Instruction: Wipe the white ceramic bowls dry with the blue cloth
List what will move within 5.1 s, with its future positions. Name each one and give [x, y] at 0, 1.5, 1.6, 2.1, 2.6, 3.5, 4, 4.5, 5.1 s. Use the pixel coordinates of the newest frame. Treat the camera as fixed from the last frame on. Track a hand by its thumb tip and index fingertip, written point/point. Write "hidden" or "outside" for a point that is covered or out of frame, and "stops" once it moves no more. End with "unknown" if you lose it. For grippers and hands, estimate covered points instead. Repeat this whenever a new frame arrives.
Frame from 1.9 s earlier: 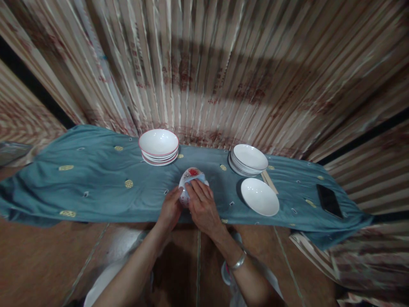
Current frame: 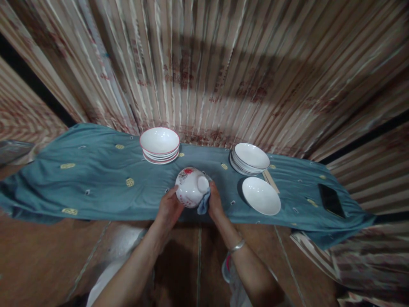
white bowl with red flower pattern: [192, 187] [191, 182] [192, 182] [191, 182] [189, 184] [188, 186] [189, 187] [196, 186] [203, 188]
blue cloth: hidden [191, 181] [193, 180] [186, 182] [186, 187] [200, 195] [203, 201] [208, 205] [217, 195]
left hand: [180, 184]/[186, 177] [179, 182]/[186, 179] [178, 182]/[187, 178] [176, 183]/[183, 182] [175, 183]/[183, 177] [177, 183]/[180, 174] [177, 184]/[182, 176] [188, 184]/[191, 186] [195, 190]/[198, 192]

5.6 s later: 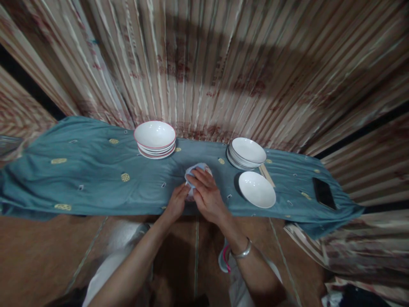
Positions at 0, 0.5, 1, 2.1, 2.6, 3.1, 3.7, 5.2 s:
white bowl with red flower pattern: [197, 183] [198, 184] [198, 182] [186, 183] [190, 180] [196, 181] [192, 182] [195, 184]
blue cloth: [196, 172] [205, 177] [212, 196] [198, 189] [190, 180] [190, 175] [188, 182] [208, 200]
left hand: [192, 185]/[195, 188] [194, 186]/[197, 188] [189, 182]/[193, 184] [175, 177]/[182, 171] [174, 175]/[188, 174] [181, 177]/[192, 174] [171, 178]/[190, 177] [185, 181]/[190, 178]
right hand: [197, 188]/[186, 176] [207, 173]/[199, 163] [214, 173]/[207, 172] [191, 201]/[198, 182] [186, 199]/[179, 185] [185, 189]/[181, 177] [184, 203]/[176, 191] [215, 183]/[211, 174]

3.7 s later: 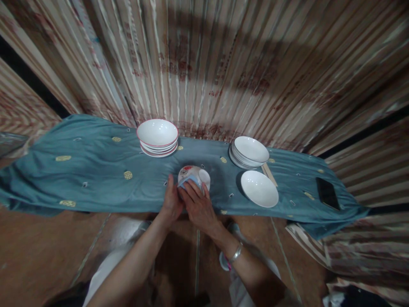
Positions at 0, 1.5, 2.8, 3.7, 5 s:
white bowl with red flower pattern: [194, 180] [197, 182] [204, 183] [204, 183] [196, 185]
blue cloth: [190, 181] [209, 198] [203, 172] [217, 194] [207, 185]
left hand: [173, 176]/[192, 175] [187, 179]/[192, 177] [197, 185]/[198, 182] [196, 182]/[201, 183] [186, 177]/[191, 173]
right hand: [186, 201]/[178, 189] [217, 182]/[213, 173] [197, 191]/[192, 177] [223, 173]/[214, 171] [206, 187]/[205, 174]

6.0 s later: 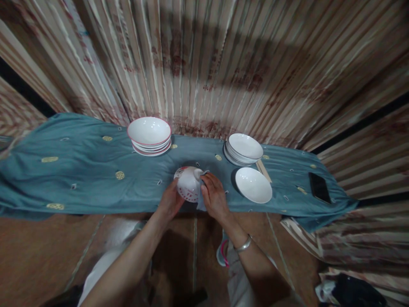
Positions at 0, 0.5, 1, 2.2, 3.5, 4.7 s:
white bowl with red flower pattern: [190, 184] [191, 185] [188, 184] [193, 177] [195, 179] [203, 180]
blue cloth: [201, 191] [200, 178] [200, 187] [191, 181] [209, 196] [226, 202]
left hand: [180, 177]/[185, 173] [181, 178]/[186, 172] [180, 177]/[185, 172] [185, 175]/[189, 177] [203, 195]/[208, 196] [201, 194]/[182, 171]
right hand: [202, 187]/[198, 176] [201, 181]/[197, 169] [199, 187]/[202, 172] [196, 188]/[189, 174] [214, 173]/[208, 168] [222, 177]/[215, 169]

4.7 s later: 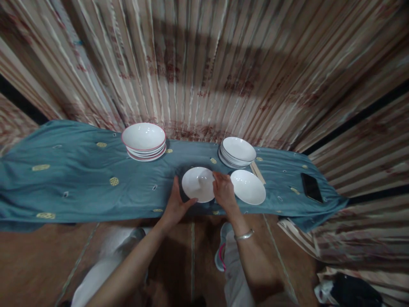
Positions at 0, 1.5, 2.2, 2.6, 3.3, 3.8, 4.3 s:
white bowl with red flower pattern: [199, 184] [201, 184] [201, 185] [201, 184] [239, 178] [253, 183] [250, 185]
blue cloth: [222, 205] [184, 189] [227, 229] [226, 221] [266, 211] [278, 214] [273, 216]
left hand: [196, 198]/[178, 176] [193, 202]/[189, 184] [191, 196]/[187, 180] [191, 193]/[186, 180] [223, 187]/[217, 171] [240, 191]/[235, 178] [238, 192]/[233, 178]
right hand: [217, 180]/[210, 173] [187, 195]/[176, 190] [219, 196]/[210, 188] [219, 193]/[215, 190] [256, 187]/[251, 194] [272, 190]/[268, 199] [266, 191]/[264, 199]

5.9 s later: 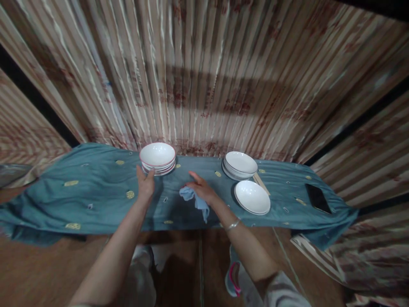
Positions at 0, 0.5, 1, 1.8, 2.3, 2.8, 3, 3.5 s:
blue cloth: [196, 200] [179, 177] [176, 176] [224, 236] [220, 222] [201, 194] [199, 193] [192, 191]
white bowl with red rim: [157, 154] [157, 155] [155, 152] [199, 190] [199, 191] [196, 191] [198, 191] [200, 191]
right hand: [186, 184]/[186, 171] [166, 160]/[172, 153] [167, 158]/[167, 152] [217, 210]/[213, 197] [213, 195]/[207, 195] [206, 189]/[200, 186] [205, 200]/[196, 197] [197, 203]/[186, 193]

